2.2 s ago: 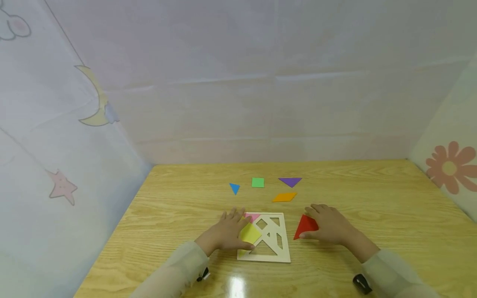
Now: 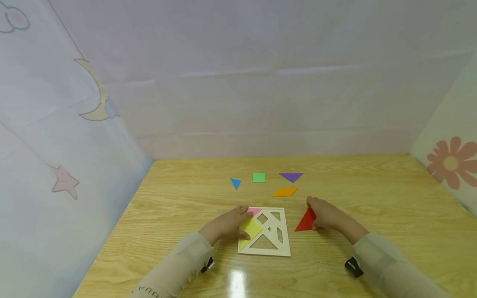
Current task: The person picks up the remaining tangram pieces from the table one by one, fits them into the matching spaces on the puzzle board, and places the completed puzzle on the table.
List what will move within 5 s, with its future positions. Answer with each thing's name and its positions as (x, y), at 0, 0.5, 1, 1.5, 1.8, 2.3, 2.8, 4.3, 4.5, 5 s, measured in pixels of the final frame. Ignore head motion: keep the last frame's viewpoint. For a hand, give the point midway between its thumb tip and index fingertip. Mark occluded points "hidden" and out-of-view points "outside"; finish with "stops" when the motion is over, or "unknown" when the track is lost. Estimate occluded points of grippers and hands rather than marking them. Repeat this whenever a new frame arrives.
large red triangle tangram piece: (308, 221) (313, 223) (311, 224) (312, 223) (312, 221) (306, 222) (297, 225) (284, 231) (282, 232) (278, 235)
right hand: (316, 220) (320, 215) (321, 215) (323, 214) (323, 213) (316, 214) (307, 218) (292, 223) (290, 224) (286, 226)

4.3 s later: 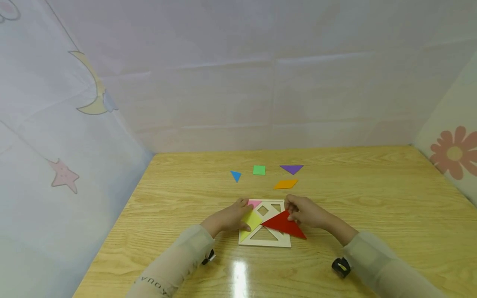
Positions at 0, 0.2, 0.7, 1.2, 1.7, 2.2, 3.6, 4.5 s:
large red triangle tangram piece: (285, 224) (283, 226) (279, 229) (275, 232) (272, 233) (270, 233) (266, 233) (264, 234)
right hand: (292, 216) (291, 217) (287, 220) (283, 223) (279, 225) (276, 225) (271, 225) (269, 225)

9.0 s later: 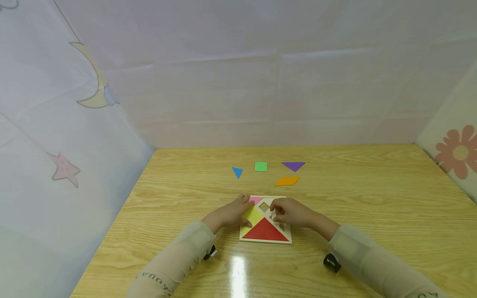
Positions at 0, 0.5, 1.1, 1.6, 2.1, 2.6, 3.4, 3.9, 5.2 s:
right hand: (278, 217) (282, 212) (287, 208) (291, 203) (292, 199) (292, 197) (294, 192) (295, 191) (292, 188)

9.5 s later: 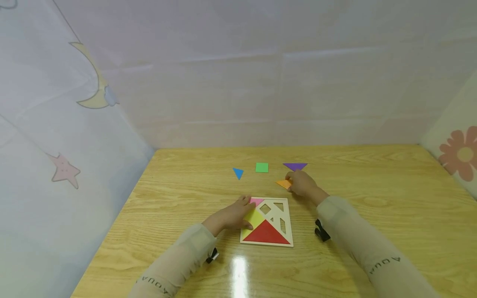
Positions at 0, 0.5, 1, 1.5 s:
orange parallelogram tangram piece: (285, 185) (288, 187) (293, 189) (295, 189)

